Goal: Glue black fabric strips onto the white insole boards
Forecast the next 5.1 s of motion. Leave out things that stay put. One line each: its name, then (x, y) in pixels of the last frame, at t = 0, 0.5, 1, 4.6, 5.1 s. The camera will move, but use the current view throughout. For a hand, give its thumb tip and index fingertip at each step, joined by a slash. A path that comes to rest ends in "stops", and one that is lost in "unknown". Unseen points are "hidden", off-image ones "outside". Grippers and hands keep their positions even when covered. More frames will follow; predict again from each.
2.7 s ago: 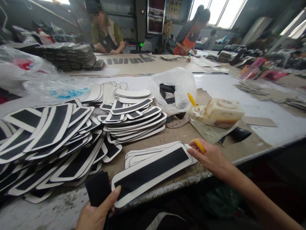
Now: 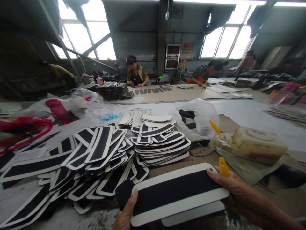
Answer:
yellow-handled glue brush: (228, 188) (209, 136) (232, 186) (246, 205) (188, 199)
bunch of black fabric strips: hidden hidden (135, 209) hidden (141, 202)
white insole board with black strip: (178, 193) (166, 156) (157, 130) stops
black fabric strip: hidden hidden hidden (230, 215) (186, 217)
right hand: (206, 171)/(213, 184) (193, 120)/(193, 131) (232, 168)/(221, 178) (222, 194)/(229, 210) (180, 203)/(188, 210)

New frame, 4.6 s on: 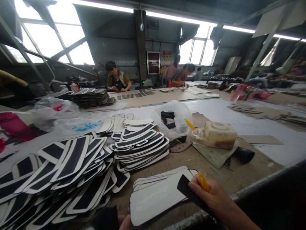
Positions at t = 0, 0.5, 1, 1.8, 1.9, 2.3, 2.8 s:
yellow-handled glue brush: (206, 185) (164, 193) (143, 192) (187, 178) (190, 177) (182, 172) (181, 173)
black fabric strip: (195, 197) (162, 211) (159, 204) (160, 199) (160, 197) (159, 196) (156, 198)
right hand: (188, 181)/(195, 193) (156, 199)/(164, 205) (138, 199)/(143, 200) (179, 187)/(185, 191) (182, 183)/(187, 188) (178, 178)/(182, 177) (177, 179)/(181, 177)

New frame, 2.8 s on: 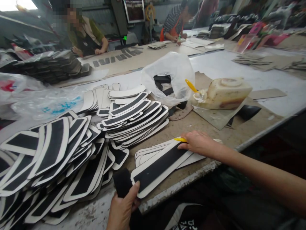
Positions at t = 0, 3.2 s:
yellow-handled glue brush: (184, 140) (232, 155)
bunch of black fabric strips: (122, 183) (121, 197)
white insole board: (160, 167) (178, 168)
black fabric strip: (160, 167) (177, 166)
left hand: (140, 179)/(134, 190) (138, 188)/(140, 200)
right hand: (179, 146)/(184, 143) (210, 140)/(214, 149)

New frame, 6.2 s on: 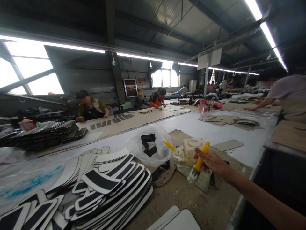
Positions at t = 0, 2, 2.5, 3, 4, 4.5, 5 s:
yellow-handled glue brush: (199, 162) (180, 146) (178, 145) (181, 194) outside outside outside
right hand: (195, 148)/(194, 159) (176, 147)/(178, 148) (173, 150)/(174, 147) (175, 190)/(173, 188) outside unknown

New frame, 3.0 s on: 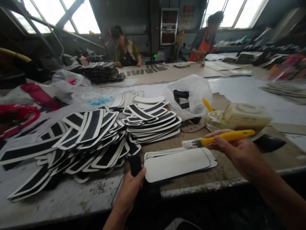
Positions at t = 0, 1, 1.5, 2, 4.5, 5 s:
yellow-handled glue brush: (218, 139) (191, 160) (197, 160) (203, 160) hidden hidden
right hand: (214, 134)/(208, 133) (183, 157)/(179, 159) unknown

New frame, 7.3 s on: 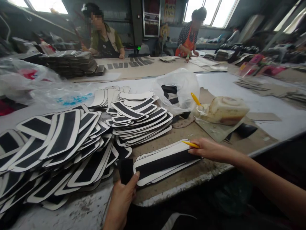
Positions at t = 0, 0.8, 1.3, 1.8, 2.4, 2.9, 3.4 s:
yellow-handled glue brush: (195, 146) (188, 144) (189, 143) (194, 142) (201, 141) (209, 147) (210, 147)
bunch of black fabric strips: (126, 171) (128, 169) (128, 169) (127, 170) (113, 183) (113, 191) (115, 191)
white insole board: (166, 162) (164, 163) (162, 163) (168, 160) (163, 166) (170, 170) (172, 167)
black fabric strip: (166, 162) (165, 163) (163, 162) (168, 160) (164, 166) (170, 171) (172, 168)
right hand: (189, 151)/(193, 154) (184, 148)/(188, 146) (186, 147)/(191, 146) unknown

